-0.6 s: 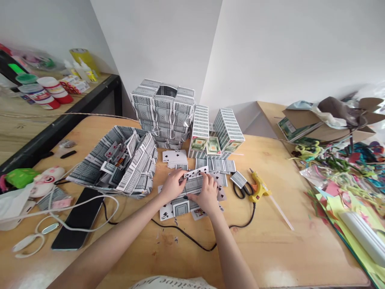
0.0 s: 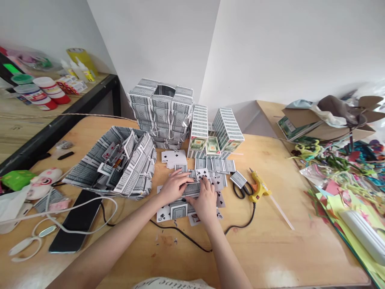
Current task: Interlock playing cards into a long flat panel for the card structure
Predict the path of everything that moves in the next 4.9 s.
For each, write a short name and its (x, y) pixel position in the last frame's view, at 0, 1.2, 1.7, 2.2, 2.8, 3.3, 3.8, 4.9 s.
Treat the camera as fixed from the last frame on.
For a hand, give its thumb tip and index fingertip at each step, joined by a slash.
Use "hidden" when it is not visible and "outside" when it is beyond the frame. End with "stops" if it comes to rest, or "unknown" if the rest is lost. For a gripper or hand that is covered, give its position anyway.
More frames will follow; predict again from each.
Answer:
left hand: (185, 184)/(193, 183) (182, 199)/(189, 191) (182, 198)/(192, 189) (185, 187)/(186, 169) (180, 182)/(183, 171) (178, 186)/(188, 181) (178, 196)/(190, 184) (179, 196)/(187, 187)
right hand: (189, 194)/(199, 180) (188, 197)/(193, 183) (193, 195)/(197, 182) (199, 194)/(195, 178) (199, 197)/(188, 183) (197, 196)/(187, 184) (197, 198)/(188, 191) (199, 197)/(191, 185)

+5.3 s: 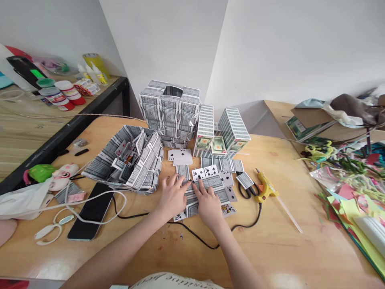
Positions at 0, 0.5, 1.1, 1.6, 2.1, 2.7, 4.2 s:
wide interlocked playing card panel: (200, 195) (200, 196) (200, 196) (206, 190) (207, 189) (208, 189) (208, 192)
left hand: (184, 195)/(193, 184) (180, 198)/(185, 187) (174, 197)/(173, 182) (180, 182)/(180, 163) (184, 177)/(185, 164) (185, 177)/(190, 168) (185, 182)/(191, 171)
right hand: (203, 198)/(194, 184) (203, 200)/(194, 185) (202, 196)/(197, 185) (197, 192)/(198, 175) (200, 193)/(190, 177) (200, 192)/(190, 178) (197, 177)/(198, 183)

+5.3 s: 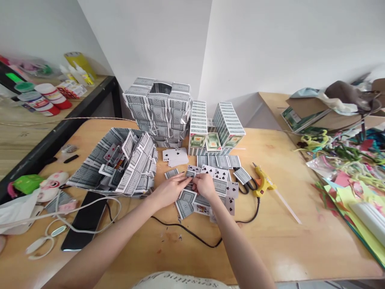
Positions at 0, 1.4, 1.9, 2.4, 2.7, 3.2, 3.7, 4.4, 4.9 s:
left hand: (180, 186)/(192, 179) (187, 176)/(186, 178) (190, 172)/(187, 176) (179, 186)/(178, 177) (180, 185)/(179, 180) (182, 191)/(185, 179) (182, 197)/(190, 184) (185, 203)/(192, 188) (181, 186)/(184, 187)
right hand: (194, 182)/(193, 187) (194, 178)/(195, 186) (195, 177)/(197, 185) (191, 181)/(194, 175) (191, 193)/(185, 188) (192, 197)/(184, 190) (195, 200)/(189, 186) (194, 197)/(187, 186) (195, 195)/(190, 186)

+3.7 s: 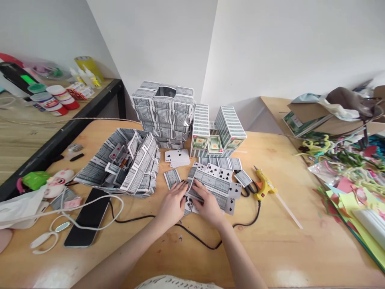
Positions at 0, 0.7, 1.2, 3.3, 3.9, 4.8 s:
wide interlocked playing card panel: (209, 189) (210, 189) (211, 190) (199, 195) (201, 194) (199, 191)
narrow interlocked playing card strip: (173, 180) (173, 180) (173, 180) (173, 180) (175, 204) (166, 188)
left hand: (183, 197)/(191, 185) (186, 204)/(193, 189) (183, 187)/(186, 188) (175, 195)/(169, 193) (176, 189)/(174, 186) (163, 187)/(161, 196)
right hand: (196, 200)/(190, 187) (195, 197)/(189, 187) (196, 196)/(191, 187) (198, 197)/(191, 195) (193, 200)/(187, 186) (178, 190)/(171, 190)

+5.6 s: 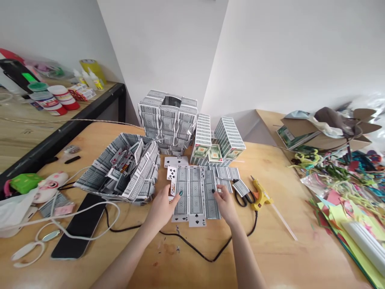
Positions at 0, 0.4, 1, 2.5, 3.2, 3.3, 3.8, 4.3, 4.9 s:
narrow interlocked playing card strip: (211, 193) (207, 190) (216, 188) (222, 194) (218, 195) stops
left hand: (177, 193)/(173, 187) (182, 194)/(188, 185) (198, 190)/(199, 177) (200, 192)/(201, 178) (202, 195)/(204, 181) stops
right hand: (213, 191)/(215, 190) (211, 183)/(212, 187) (221, 184)/(219, 182) (222, 187)/(220, 184) (219, 186)/(221, 178) stops

